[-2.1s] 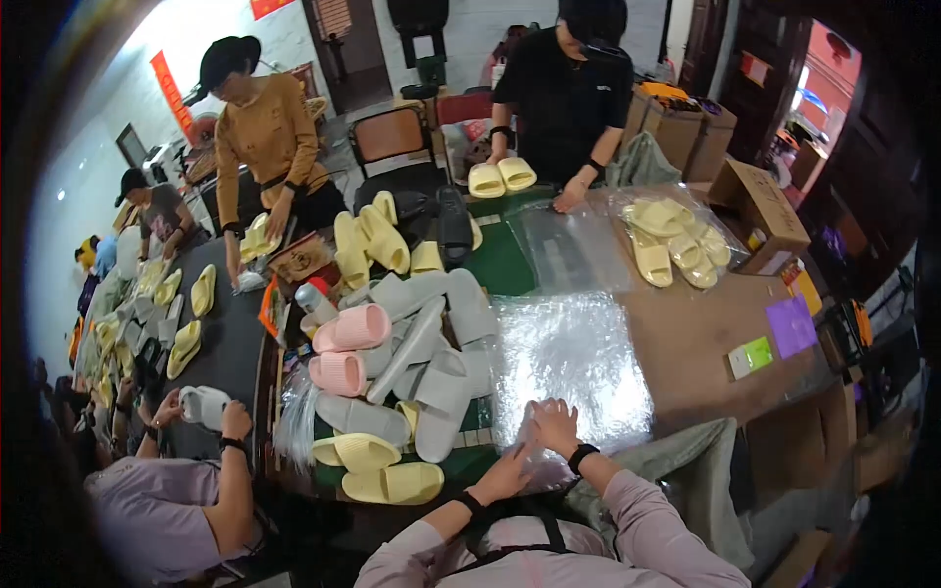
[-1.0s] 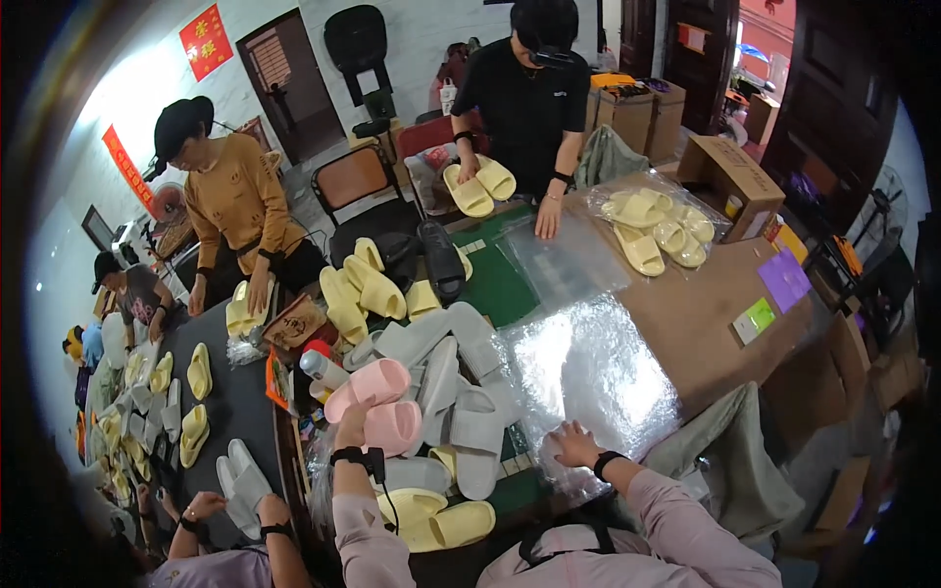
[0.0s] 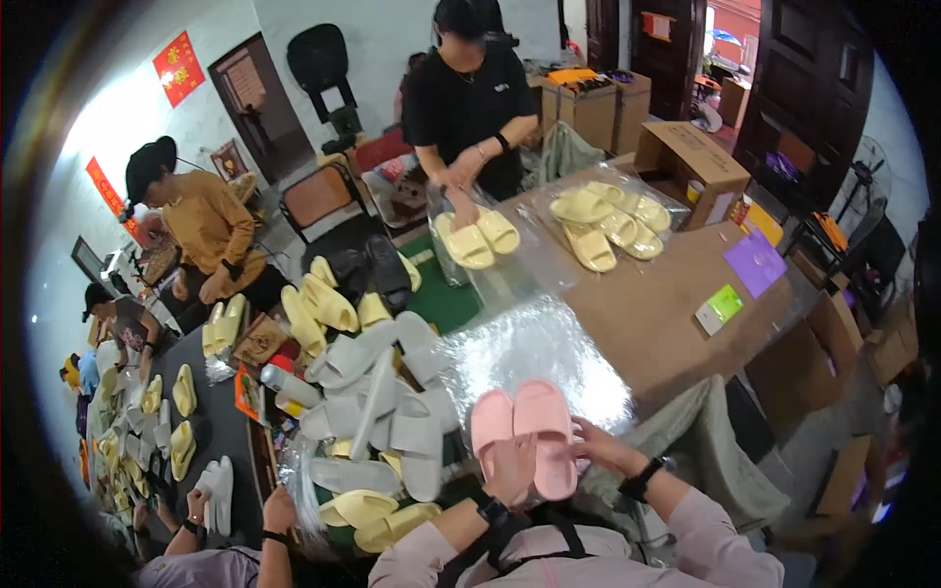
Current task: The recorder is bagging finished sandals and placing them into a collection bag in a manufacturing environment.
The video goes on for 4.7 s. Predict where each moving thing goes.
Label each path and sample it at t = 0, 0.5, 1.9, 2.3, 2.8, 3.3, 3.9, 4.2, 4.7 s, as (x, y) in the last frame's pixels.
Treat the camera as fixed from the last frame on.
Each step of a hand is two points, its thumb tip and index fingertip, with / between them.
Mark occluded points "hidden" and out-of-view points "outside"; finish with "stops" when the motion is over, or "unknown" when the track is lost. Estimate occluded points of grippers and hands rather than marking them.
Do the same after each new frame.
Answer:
pair of pink sandals: (523, 438) (539, 411) (543, 437) (582, 424) (627, 408) (589, 351) (571, 324) (558, 378) (587, 415)
left hand: (515, 436)/(527, 431) (509, 468)/(496, 450) (536, 469)/(538, 456) (539, 484)/(540, 464) (539, 469)/(536, 447) (540, 490)/(541, 462) (527, 485)/(528, 470) (519, 464)/(518, 461) (503, 449)/(505, 443)
right hand: (571, 445)/(566, 419) (574, 400)/(584, 380) (551, 449)/(546, 437) (596, 440)/(594, 431) (644, 415)/(640, 404) (596, 364)/(597, 352) (570, 322)/(571, 320) (570, 373)/(566, 369) (605, 413)/(600, 408)

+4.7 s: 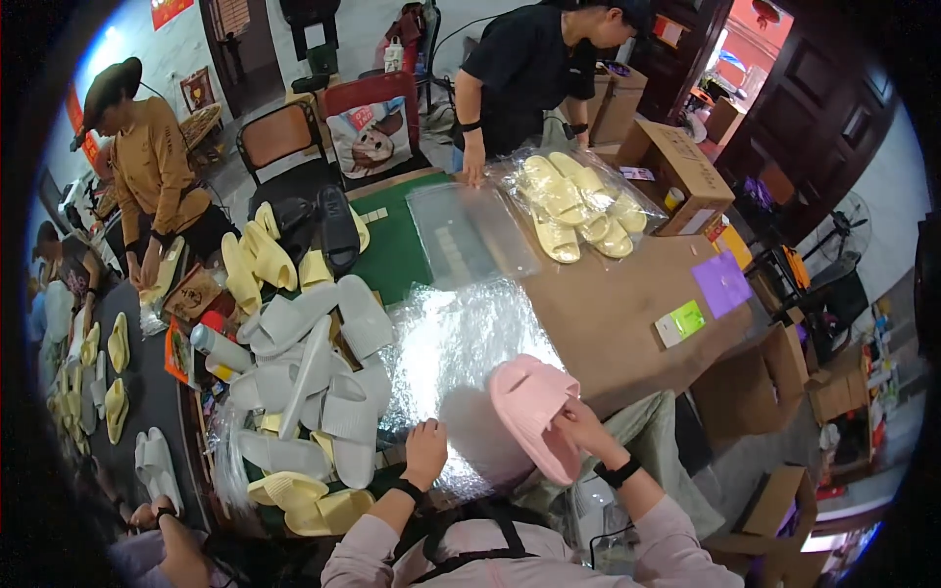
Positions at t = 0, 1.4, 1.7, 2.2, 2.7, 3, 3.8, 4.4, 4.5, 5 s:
pair of pink sandals: (535, 415) (517, 448) (513, 421) (517, 400) (497, 409) (498, 414) (505, 388) stops
clear plastic bag: (468, 379) (492, 363) (501, 360) (525, 355) (515, 361) (508, 374) (506, 369) (485, 362) (493, 367) (479, 368)
left hand: (442, 438)/(444, 432) (430, 419)/(431, 414) (439, 414)/(438, 394) (480, 446)/(485, 433) (444, 435)/(420, 414) (439, 436)/(433, 422) (421, 315)/(409, 308) (396, 292)/(386, 288) (415, 298)/(411, 295) (472, 426)/(476, 427)
right hand: (554, 415)/(549, 408) (514, 462)/(510, 460) (505, 441)/(511, 438) (495, 427)/(510, 418) (477, 433)/(484, 427) (480, 434)/(486, 432) (502, 444)/(513, 426) (516, 462)/(550, 439) (528, 462)/(555, 444) (506, 384)/(492, 388)

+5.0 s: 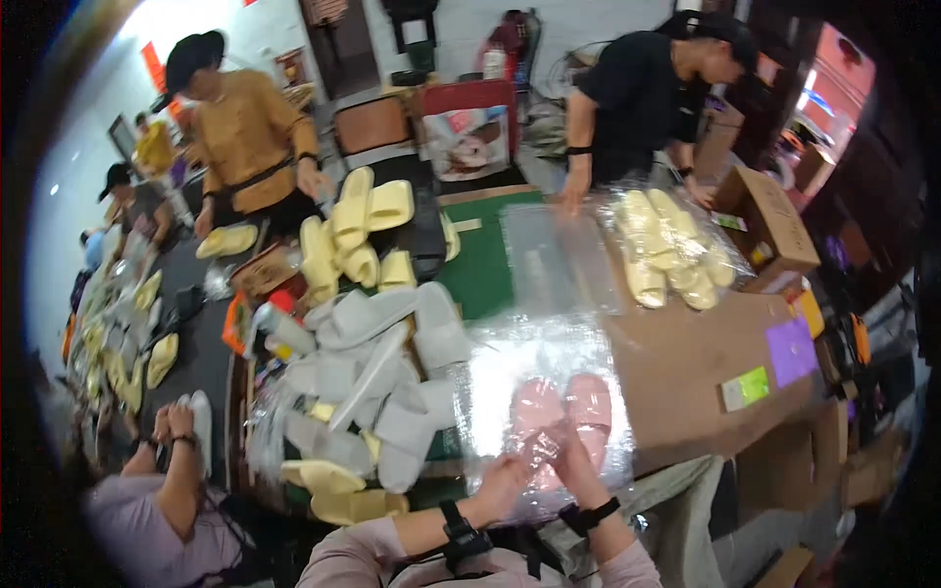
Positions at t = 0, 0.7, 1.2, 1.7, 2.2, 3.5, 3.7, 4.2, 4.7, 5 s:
pair of pink sandals: (560, 426) (562, 435) (556, 429) (553, 430) (709, 472) (606, 531) (621, 532) (640, 533) stops
clear plastic bag: (547, 412) (552, 421) (547, 411) (547, 421) (698, 485) (597, 543) (615, 546) (637, 543) stops
left hand: (524, 461)/(527, 463) (548, 505)/(540, 472) (524, 487)/(509, 463) (523, 500)/(523, 477) (514, 503)/(514, 484) (495, 498)/(507, 476) (495, 499)/(507, 477) (508, 502)/(518, 482) (514, 514)/(523, 492) (392, 466)/(354, 442)
right hand: (567, 426)/(551, 426) (580, 467)/(567, 452) (598, 454)/(620, 447) (588, 459)/(597, 451) (722, 535)/(732, 506) (637, 552)/(637, 552) (614, 550)/(630, 546) (580, 529)/(593, 522) (574, 564)/(572, 558) (529, 528)/(540, 527)

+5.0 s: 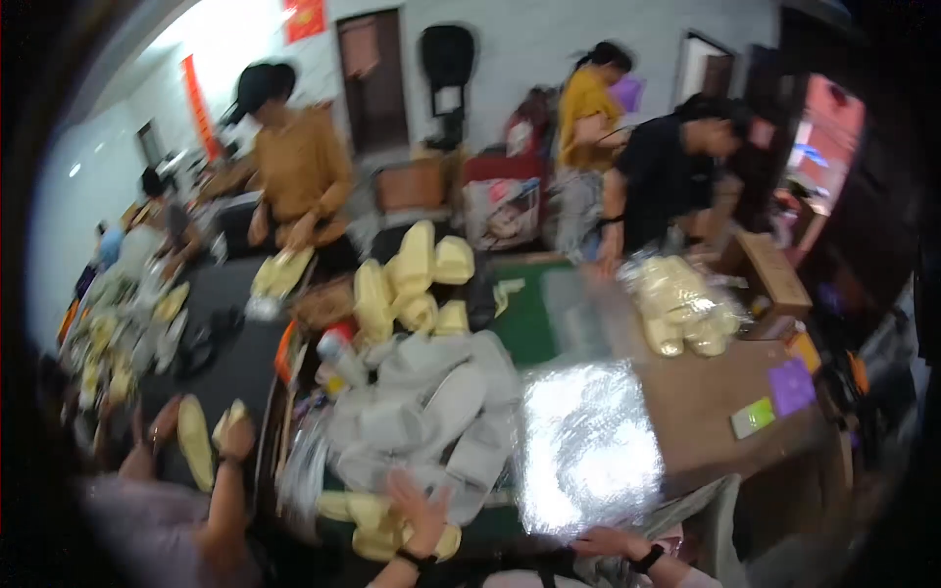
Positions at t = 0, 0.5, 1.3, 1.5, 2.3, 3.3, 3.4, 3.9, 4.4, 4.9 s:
pair of grey sandals: hidden hidden (552, 462) (566, 459) (574, 477) (573, 468) (574, 471) (611, 511) (610, 555) (606, 555)
left hand: (452, 491)/(416, 468) (331, 472)/(331, 464) (542, 478)/(543, 464) (549, 454)/(554, 444) (539, 505)/(543, 488) (536, 528)/(536, 510) (538, 515)/(532, 497) (547, 531)/(551, 513) (554, 506)/(550, 501) (566, 500)/(566, 496)
right hand: (575, 548)/(582, 549) (550, 487)/(557, 471) (557, 487)/(555, 475) (607, 475)/(583, 473) (618, 473)/(623, 463) (556, 483)/(568, 468) (564, 480)/(573, 473) (632, 527)/(629, 515) (636, 561)/(626, 554) (623, 561)/(615, 557)

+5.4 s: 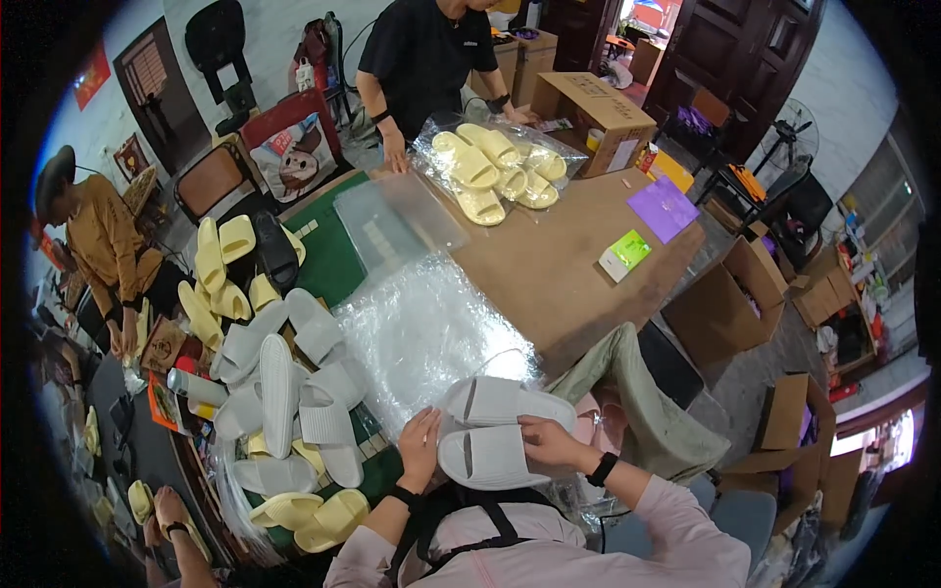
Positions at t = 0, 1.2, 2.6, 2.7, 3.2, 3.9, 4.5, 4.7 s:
pair of grey sandals: (503, 432) (459, 381) (604, 469) (599, 468) (540, 483) hidden hidden hidden
clear plastic bag: (435, 353) (446, 366) (604, 476) (597, 477) (547, 486) hidden hidden hidden
pair of grey sandals: (329, 422) (329, 422) (329, 422) (329, 422) (329, 422) (329, 422) (331, 421) (304, 414)
left hand: (438, 422)/(436, 411) (486, 456)/(496, 452) (499, 501)/(500, 499) (502, 505)/(505, 504) (516, 520)/(524, 518) (413, 465)/(406, 447) (319, 506)/(294, 522) (309, 513)/(309, 513)
right hand: (519, 445)/(512, 437) (463, 401)/(463, 388) (615, 496)/(617, 488) (607, 498)/(608, 489) (527, 505)/(518, 493) (448, 423)/(441, 410) (357, 438)/(366, 426) (349, 426)/(346, 410)

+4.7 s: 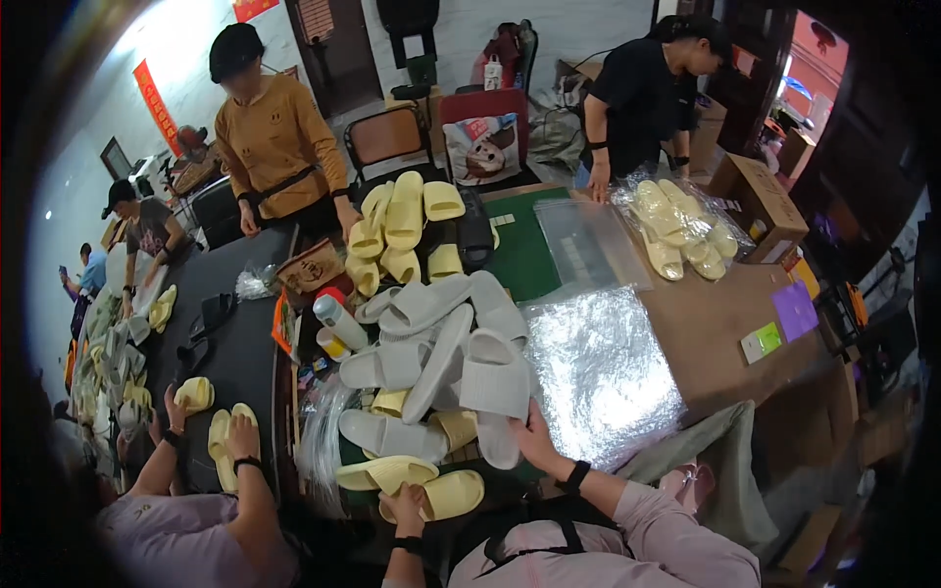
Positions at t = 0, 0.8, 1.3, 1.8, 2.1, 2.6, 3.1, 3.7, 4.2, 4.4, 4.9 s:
pair of grey sandals: (496, 391) (589, 363) (625, 378) (613, 397) (623, 399) (667, 444) (661, 473) (663, 470) (668, 445) (662, 452) (675, 432)
clear plastic bag: (600, 379) (600, 379) (600, 379) (600, 379) (600, 379) (610, 366) (621, 367) (619, 370) (628, 367) stops
yellow sandal: (387, 473) (405, 362) (433, 371) stops
yellow sandal: (438, 497) (434, 442) (425, 454) stops
left hand: (403, 480)/(398, 479) (435, 389)/(406, 368) (574, 414)/(569, 399) (587, 444)/(577, 429) (578, 473)/(582, 448) (565, 454)/(570, 437) (583, 420)/(581, 417) (578, 419)/(573, 419) (596, 424)/(596, 413) (589, 420)/(589, 417) (595, 414)/(594, 407)
right hand: (516, 415)/(517, 399) (612, 377)/(603, 356) (655, 384)/(643, 377) (638, 406)/(646, 394) (600, 417)/(604, 404) (661, 462)/(652, 454) (658, 490)/(646, 484) (656, 484)/(642, 477) (653, 462)/(647, 457) (652, 461)/(646, 457) (657, 453)/(661, 455)

